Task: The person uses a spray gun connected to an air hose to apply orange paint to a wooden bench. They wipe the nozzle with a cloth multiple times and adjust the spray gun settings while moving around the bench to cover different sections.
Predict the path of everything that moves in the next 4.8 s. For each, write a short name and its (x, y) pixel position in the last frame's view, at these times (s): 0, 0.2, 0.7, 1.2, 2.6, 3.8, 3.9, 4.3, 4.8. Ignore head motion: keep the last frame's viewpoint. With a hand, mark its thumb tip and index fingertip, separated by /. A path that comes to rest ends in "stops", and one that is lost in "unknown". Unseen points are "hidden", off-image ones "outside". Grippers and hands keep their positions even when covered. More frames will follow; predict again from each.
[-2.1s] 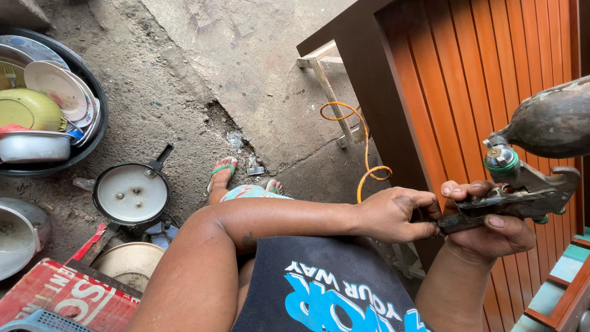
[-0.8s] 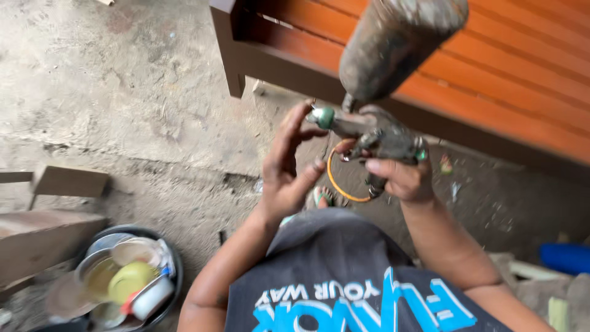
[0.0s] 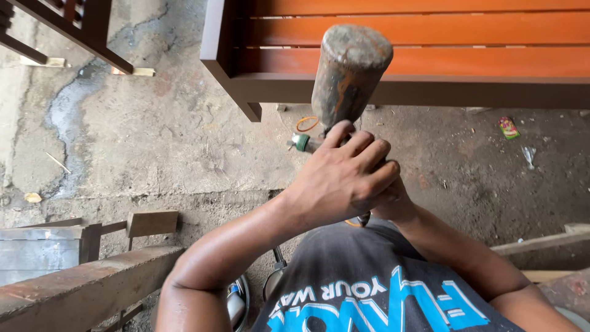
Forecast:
metal spray gun with paint cup: (336, 115) (329, 126) (372, 141) (525, 145) (579, 154) outside outside outside outside
orange air hose: (309, 124) (348, 223) (339, 123) (445, 123) (442, 151) (471, 155) stops
left hand: (382, 190)/(390, 167) (384, 199)/(386, 185) (423, 220)/(441, 198) outside outside outside outside outside outside
right hand: (355, 185)/(353, 164) (349, 205)/(352, 187) (376, 218)/(371, 216) (466, 230)/(461, 227) (514, 232)/(519, 219) (544, 223)/(558, 203) (546, 228)/(564, 209) (550, 232)/(565, 213) (578, 240)/(585, 220)

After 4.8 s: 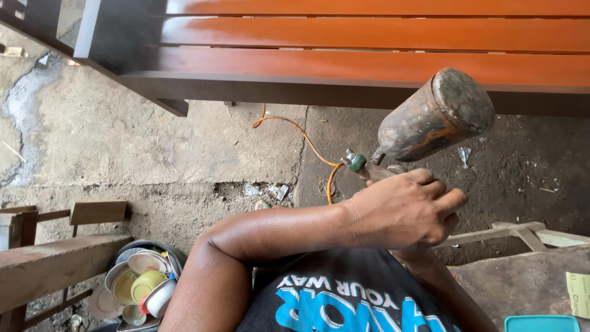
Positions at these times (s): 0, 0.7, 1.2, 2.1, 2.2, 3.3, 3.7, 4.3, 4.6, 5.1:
metal spray gun with paint cup: (396, 146) (401, 153) (433, 161) (423, 161) (422, 160) (433, 167) (430, 163) (479, 101) (491, 52) (382, 47)
orange air hose: (313, 150) (315, 152) (314, 148) (314, 148) (313, 150) (320, 153) (321, 150) (326, 178) (288, 182) (279, 169)
left hand: (429, 234)/(428, 224) (433, 249)/(447, 241) (379, 212)/(374, 177) (389, 197)/(391, 174) (387, 196)/(389, 173) (388, 224)/(382, 185) (381, 218)/(378, 178) (353, 164)/(334, 181) (291, 186)/(281, 198) (284, 174)/(277, 187)
right hand: (390, 233)/(399, 215) (395, 228)/(400, 213) (406, 224)/(400, 217) (399, 226)/(390, 198) (398, 226)/(390, 200) (429, 229)/(413, 209) (432, 224)/(420, 208) (438, 159)/(447, 117) (467, 105)/(470, 72) (378, 82)/(371, 61)

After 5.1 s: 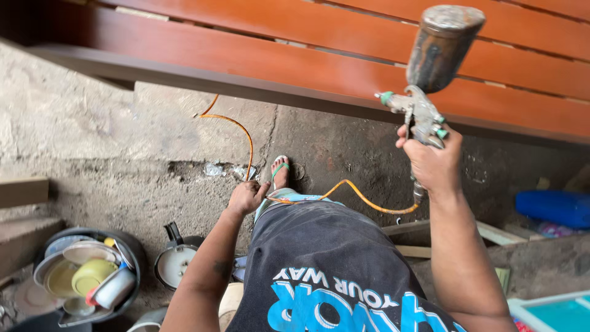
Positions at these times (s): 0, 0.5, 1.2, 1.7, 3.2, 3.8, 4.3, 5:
metal spray gun with paint cup: (421, 101) (320, 34) outside (356, 224) outside outside outside outside
orange air hose: (272, 198) (243, 210) (284, 258) (377, 291) outside outside outside outside
grey cloth rag: hidden hidden (284, 322) (284, 322) (297, 323) (316, 325) (288, 324) (305, 308)
left hand: (268, 186)/(258, 197) (248, 193)/(248, 202) (261, 242)/(265, 243) (355, 287)/(359, 277) outside outside outside outside
right hand: (409, 139)/(406, 114) (333, 90)/(309, 45) (429, 6)/outside (395, 225)/(360, 227) outside outside outside outside

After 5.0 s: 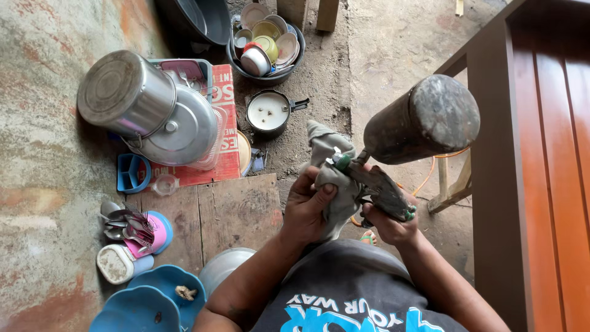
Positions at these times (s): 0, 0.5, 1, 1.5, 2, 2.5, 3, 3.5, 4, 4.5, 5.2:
metal spray gun with paint cup: (383, 152) (404, 169) (408, 162) (414, 164) (421, 170) (441, 190) (481, 178) (532, 173) outside outside outside
orange air hose: (426, 180) (426, 182) (426, 184) (430, 185) (446, 159) (462, 133) hidden hidden hidden (537, 148) (541, 178)
grey cloth rag: (334, 183) (347, 161) (342, 184) (360, 158) (366, 166) (378, 175) (402, 177) (422, 192) (445, 198) (452, 192) (477, 251)
left hand: (327, 189)/(326, 182) (354, 232)/(346, 220) (347, 209)/(341, 207) (371, 210)/(359, 206) (384, 185)/(357, 159) (425, 227)/(412, 157) (479, 231)/(455, 151) (517, 230)/(509, 169) (589, 215)/outside (432, 189)/(441, 169) (473, 212)/(459, 208)
right hand: (369, 205)/(374, 167) (387, 217)/(374, 171) (385, 206)/(386, 177) (387, 211)/(387, 180) (388, 205)/(424, 163) (412, 243)/(418, 174) (440, 218)/(452, 158) (496, 228)/(520, 171) (562, 227)/(573, 175) (550, 199)/(566, 169) outside

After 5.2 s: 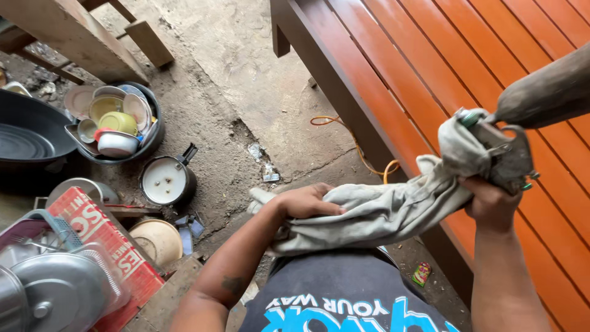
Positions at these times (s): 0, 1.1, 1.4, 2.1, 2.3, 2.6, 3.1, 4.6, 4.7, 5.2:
metal spray gun with paint cup: (502, 134) (383, 29) (359, 4) (396, 73) (428, 125) (464, 229) (474, 321) outside (479, 331) (488, 302)
orange air hose: (361, 155) (346, 104) (343, 94) (336, 54) (369, 131) (390, 200) (398, 194) (400, 163) (399, 161) (397, 156)
grey cloth rag: (387, 210) (342, 116) (314, 88) (336, 140) (352, 177) (375, 245) (390, 283) (380, 274) (380, 271) (385, 260)
left hand: (340, 211)/(338, 201) (318, 114)/(323, 117) (283, 93)/(290, 96) (292, 155)/(297, 153) (308, 183)/(312, 179) (322, 232)/(330, 228) (383, 265)/(379, 269) (359, 276)/(371, 292) (359, 273)/(373, 288) (362, 267)/(376, 280)
right hand: (459, 171)/(461, 156) (374, 70)/(372, 76) (347, 45)/(345, 50) (372, 109)/(372, 88) (393, 160)/(402, 134) (418, 248)/(432, 237) (404, 307)/(409, 303) (400, 291)/(432, 303) (398, 285)/(424, 291) (405, 267)/(429, 271)

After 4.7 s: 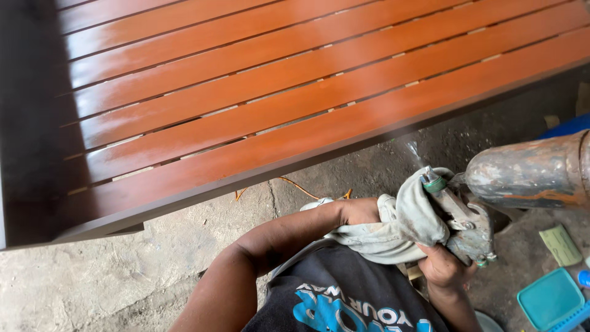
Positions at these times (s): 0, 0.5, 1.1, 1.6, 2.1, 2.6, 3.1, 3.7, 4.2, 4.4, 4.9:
metal spray gun with paint cup: (472, 189) (449, 170) (477, 159) (452, 148) (560, 99) outside outside (505, 105) (335, 155) (267, 163) (114, 205)
orange air hose: (300, 188) (294, 188) (294, 178) (309, 169) (386, 142) (443, 124) (424, 143) (381, 161) (307, 214) (256, 212) hidden
grey cloth rag: (396, 229) (387, 220) (397, 213) (405, 198) (516, 147) outside outside (491, 176) (359, 223) (305, 233) (175, 263)
left hand: (392, 238)/(407, 227) (386, 232)/(399, 220) (351, 239)/(363, 221) (376, 216)/(371, 205) (509, 158)/(494, 143) outside/(584, 108) outside (468, 211)/(462, 186) (370, 267)/(357, 242) (321, 273)/(299, 253) (199, 292)/(176, 283)
right hand: (417, 235)/(428, 219) (402, 221)/(411, 207) (434, 204)/(433, 200) (436, 186)/(435, 169) (539, 133)/(542, 124) outside outside (503, 145)/(496, 131) (350, 186)/(335, 173) (287, 195)/(274, 186) (148, 229)/(140, 225)

